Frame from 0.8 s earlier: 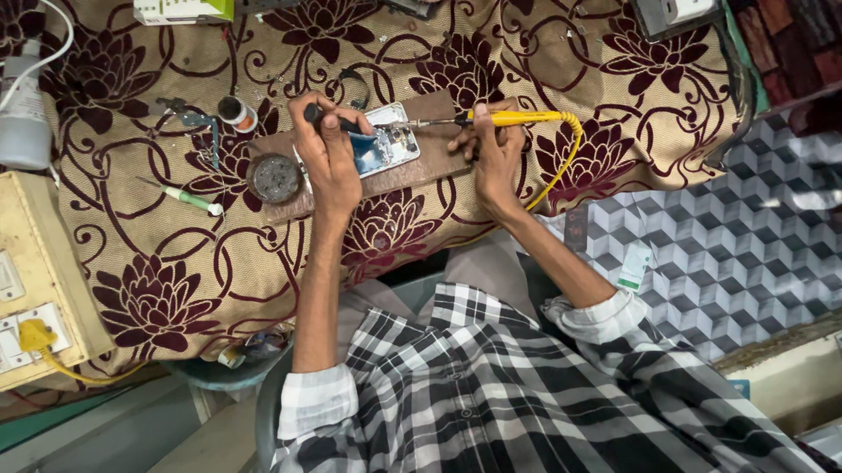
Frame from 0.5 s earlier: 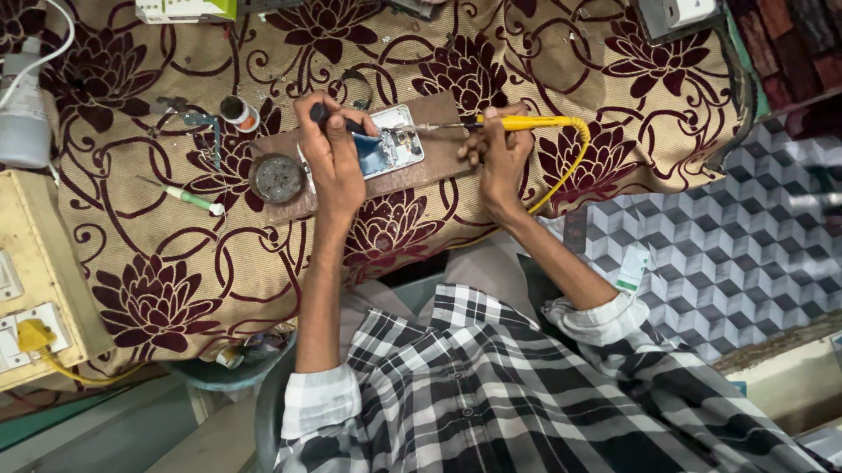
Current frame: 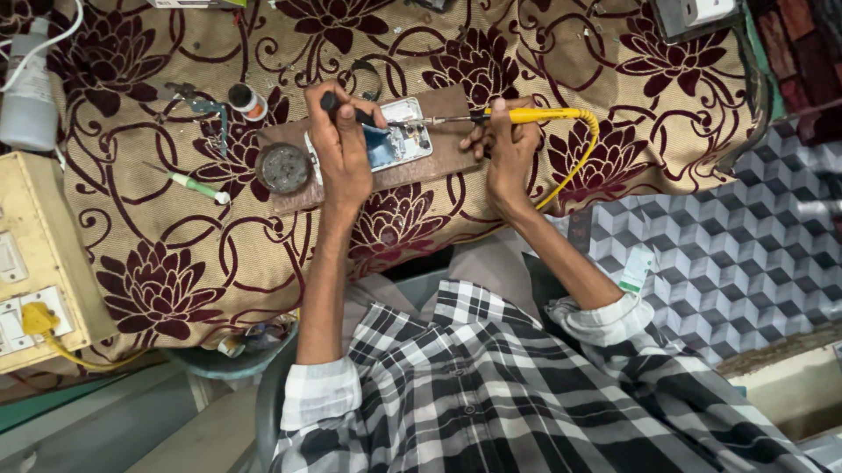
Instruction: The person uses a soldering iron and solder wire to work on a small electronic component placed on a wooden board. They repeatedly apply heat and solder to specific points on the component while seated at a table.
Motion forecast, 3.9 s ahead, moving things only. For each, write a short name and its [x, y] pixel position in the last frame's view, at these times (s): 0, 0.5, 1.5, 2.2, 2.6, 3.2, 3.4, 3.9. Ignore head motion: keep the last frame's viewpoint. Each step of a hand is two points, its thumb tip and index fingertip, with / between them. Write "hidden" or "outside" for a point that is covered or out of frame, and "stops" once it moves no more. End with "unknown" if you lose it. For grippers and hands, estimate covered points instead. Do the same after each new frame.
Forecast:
black-handled screwdriver: [355, 114] [357, 114] [362, 114] [363, 115] [367, 116] [372, 120] [374, 126] [364, 146]
left hand: [343, 106]/[354, 96] [345, 106]/[353, 101] [355, 104]/[362, 102] [351, 103]/[360, 99] [357, 110]/[362, 99] [362, 105]/[369, 95] [361, 112]/[369, 106] [356, 142]/[361, 147]

